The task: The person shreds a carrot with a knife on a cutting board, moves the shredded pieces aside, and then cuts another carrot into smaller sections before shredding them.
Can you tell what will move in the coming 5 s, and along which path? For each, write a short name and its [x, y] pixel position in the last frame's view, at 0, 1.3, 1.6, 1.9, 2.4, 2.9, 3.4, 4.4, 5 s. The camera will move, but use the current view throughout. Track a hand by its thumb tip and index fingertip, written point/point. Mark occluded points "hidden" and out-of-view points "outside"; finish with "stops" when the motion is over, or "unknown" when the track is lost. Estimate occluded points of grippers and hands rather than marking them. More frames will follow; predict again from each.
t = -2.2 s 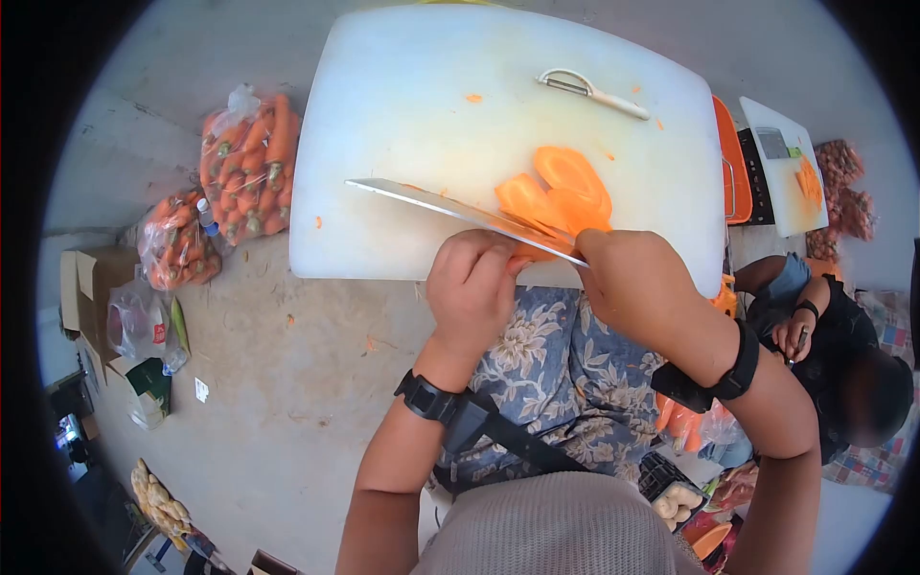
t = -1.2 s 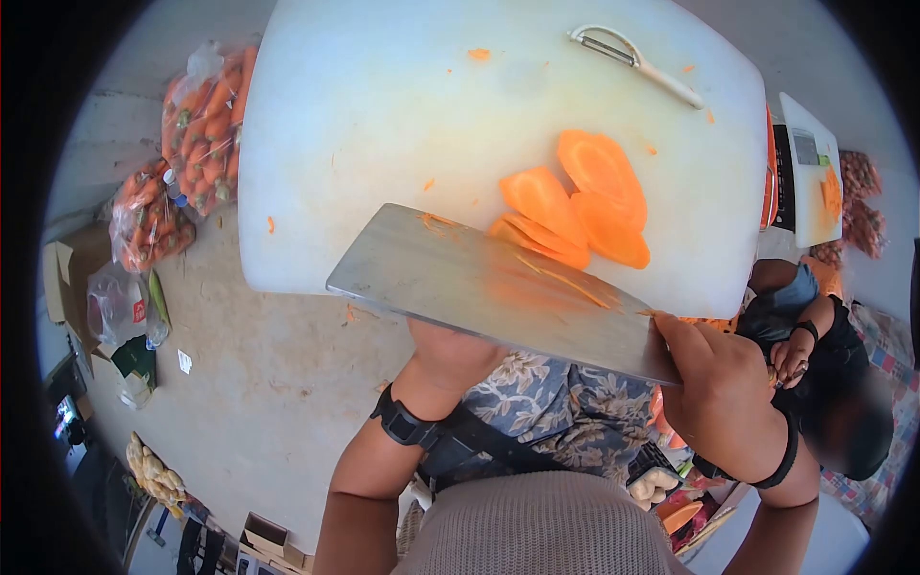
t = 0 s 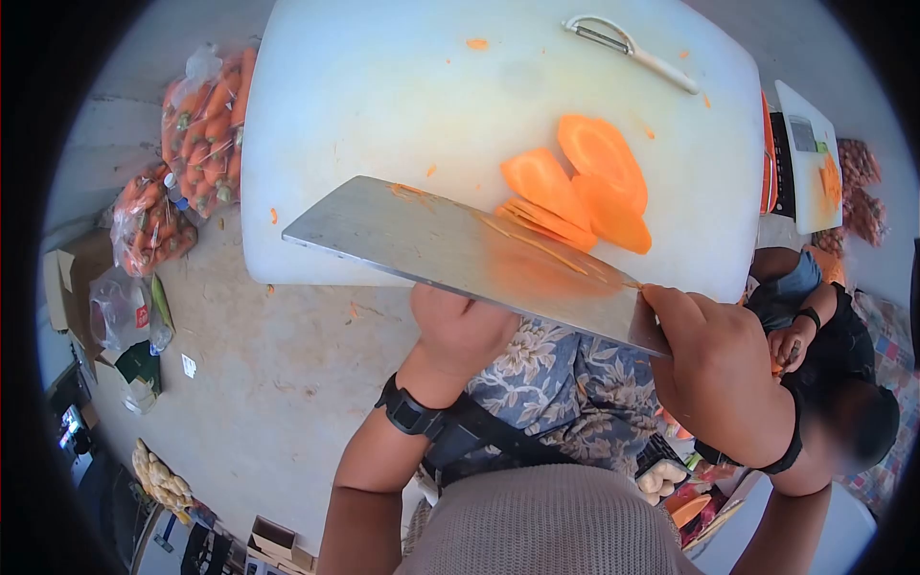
steel cleaver: [482, 256] [454, 236] [457, 260] [469, 257] [454, 223] [457, 185] [461, 228] [460, 181] [469, 239]
left hand: [509, 277]/[520, 267] [510, 275]/[521, 261] [514, 285]/[523, 275] [511, 282]/[521, 272] [511, 279]/[519, 263] [526, 260]/[520, 257] [508, 268]/[516, 252] [523, 258]/[521, 251] [513, 273]/[520, 257]
right hand: [675, 352]/[653, 305] [623, 312]/[634, 305] [657, 355]/[648, 324] [672, 358]/[647, 305] [621, 296]/[630, 288] [606, 278]/[617, 268] [651, 331]/[642, 312] [616, 279]/[606, 258] [669, 346]/[647, 302]

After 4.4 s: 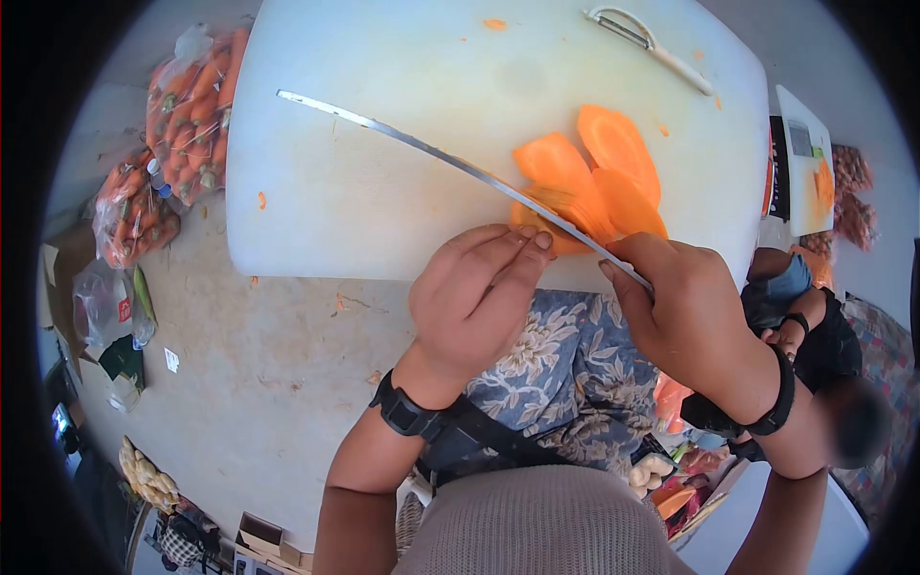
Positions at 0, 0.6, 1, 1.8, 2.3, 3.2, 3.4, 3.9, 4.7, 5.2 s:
steel cleaver: [467, 168] [476, 232] [472, 239] [468, 182] [465, 232] [442, 172] [479, 148] [497, 218] [455, 166] [686, 113]
peeled carrot end piece: [543, 233] hidden hidden hidden hidden [561, 260] [567, 254] [555, 255] [536, 256] [563, 255]
left hand: [535, 254]/[536, 247] [523, 270]/[534, 253] [522, 275]/[536, 253] [531, 266]/[534, 257] [522, 270]/[535, 251] [527, 251]/[534, 248] [530, 249]/[536, 241] [524, 263]/[528, 258] [528, 268]/[544, 249] [540, 252]/[541, 245]
right hand: [629, 279]/[621, 256] [681, 349]/[663, 304] [681, 362]/[661, 306] [626, 296]/[629, 282] [653, 338]/[657, 327] [593, 275]/[601, 267] [628, 300]/[639, 293] [647, 336]/[651, 319] [609, 280]/[617, 275] [733, 302]/[743, 296]

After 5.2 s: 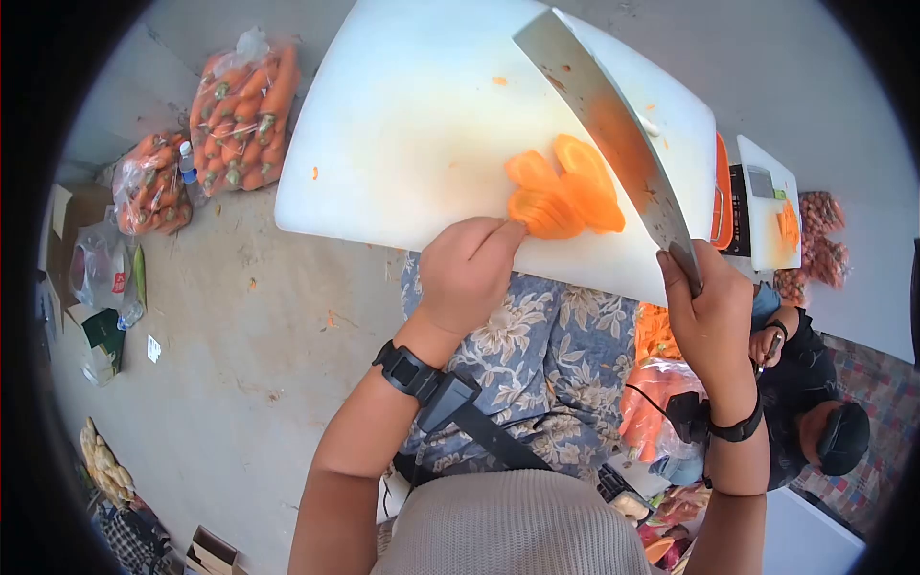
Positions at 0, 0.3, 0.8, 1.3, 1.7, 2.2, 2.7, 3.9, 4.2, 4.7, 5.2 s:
steel cleaver: [615, 132] [652, 195] [656, 186] [656, 191] [647, 189] [643, 189] [641, 189] [667, 188] [672, 188] [665, 191] [659, 188]
peeled carrot end piece: [532, 220] [552, 228] [580, 234] [572, 246] [490, 212] [466, 193] [478, 199] [443, 157] stops
small stack of carrot slices: [548, 210] [548, 210] [548, 210] [548, 210] [548, 210] [548, 210] [548, 210] [580, 201] [575, 208] [587, 229] [588, 249]
left hand: [517, 238]/[518, 229] [520, 242]/[519, 229] [533, 231]/[573, 198] [531, 248]/[548, 214] [467, 225]/[460, 185] [443, 201]/[439, 155] [451, 215]/[431, 177] [526, 179]/[543, 147] [515, 199]/[526, 176] [520, 213]/[518, 196] [523, 229]/[517, 193]
right hand: [665, 261]/[673, 258] [678, 272]/[685, 281] [668, 282]/[662, 273] [663, 281]/[654, 273] [658, 285]/[653, 275] [660, 285]/[658, 277] [659, 286]/[658, 278] [665, 279]/[666, 278] stops

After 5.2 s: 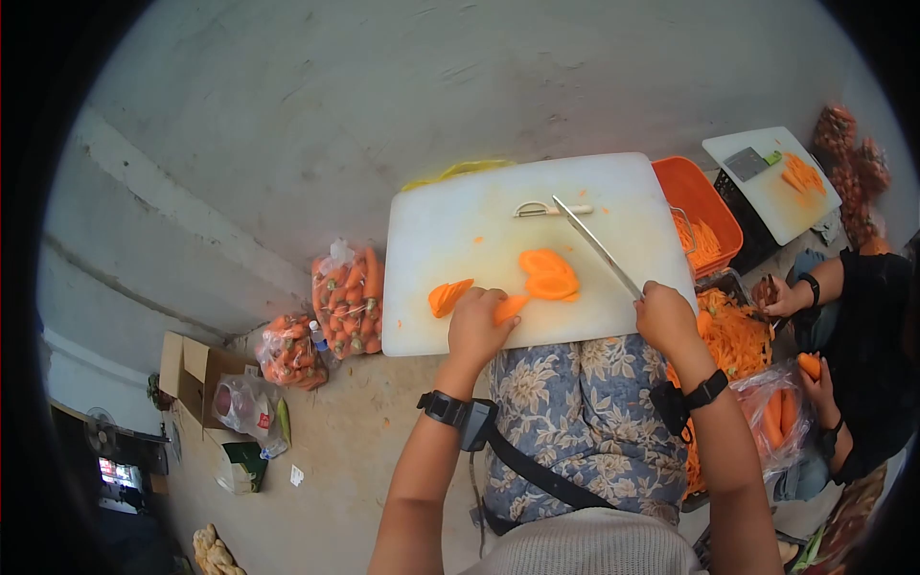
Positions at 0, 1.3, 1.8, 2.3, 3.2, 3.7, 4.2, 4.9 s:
steel cleaver: [597, 246] [603, 244] [604, 243] [603, 243] [600, 246] [600, 244] [601, 249] [630, 250]
small stack of carrot slices: [509, 308] [548, 311] stops
stack of large carrot slices: [549, 275] [556, 274] [559, 278] [554, 285] [553, 279] [568, 282] [580, 277] [575, 279]
left hand: [513, 319]/[500, 299] [541, 299]/[543, 275] [539, 288]/[553, 267] [531, 293]/[549, 259] [540, 300]/[545, 265] [552, 295]/[561, 270] [568, 295]/[574, 270] [560, 287]/[571, 269]

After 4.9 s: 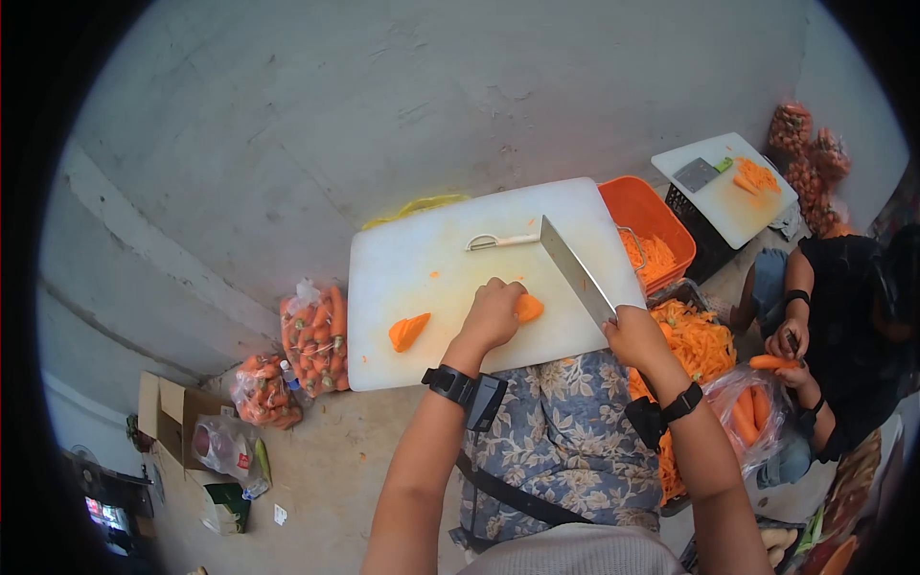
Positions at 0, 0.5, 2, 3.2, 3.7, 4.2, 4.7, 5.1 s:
steel cleaver: [578, 273] [580, 273] [534, 348] [554, 353] [550, 367] [515, 354] [538, 365] [508, 348]
stack of large carrot slices: [528, 306] [526, 305] [541, 326] [546, 319] [550, 325] [540, 320] [552, 324] [535, 316]
left hand: [513, 315]/[523, 297] [514, 313]/[524, 286] [532, 363]/[536, 345] [543, 358]/[545, 341] [542, 369]/[546, 350] [543, 358]/[544, 341] [541, 375]/[545, 359] [537, 354]/[543, 339]
right hand: [604, 324]/[615, 327] [607, 326]/[617, 328] [622, 351]/[595, 318] [635, 335]/[604, 309] [639, 343]/[608, 315] [608, 334]/[581, 313] [628, 337]/[601, 315] [598, 332]/[574, 314]

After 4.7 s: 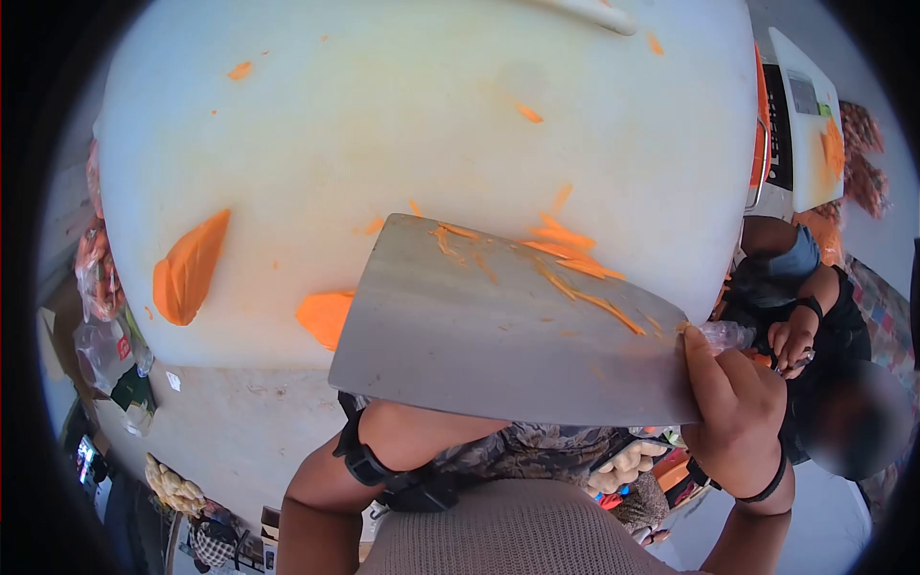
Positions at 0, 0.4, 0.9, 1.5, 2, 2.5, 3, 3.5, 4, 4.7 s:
steel cleaver: [510, 331] [451, 292] [484, 312] [490, 315] [482, 312] [434, 281] [443, 280] [506, 312] [484, 311] [466, 277]
stack of large carrot slices: [568, 252] [543, 230] [557, 242] [556, 239] [562, 247] [551, 230] stops
left hand: [521, 388]/[539, 355] [525, 343]/[553, 327] [523, 351]/[548, 330] [518, 354]/[545, 337] [521, 348]/[542, 330] [526, 339]/[550, 323] [529, 337]/[554, 325] [524, 350]/[549, 320] [521, 344]/[547, 325] [512, 336]/[542, 314]
right hand: [702, 394]/[691, 332] [665, 355]/[647, 297] [683, 374]/[674, 320] [688, 392]/[680, 339] [682, 399]/[675, 347] [636, 359]/[629, 314] [652, 355]/[643, 309] [690, 412]/[683, 356] [686, 407]/[679, 356] [640, 351]/[657, 337]

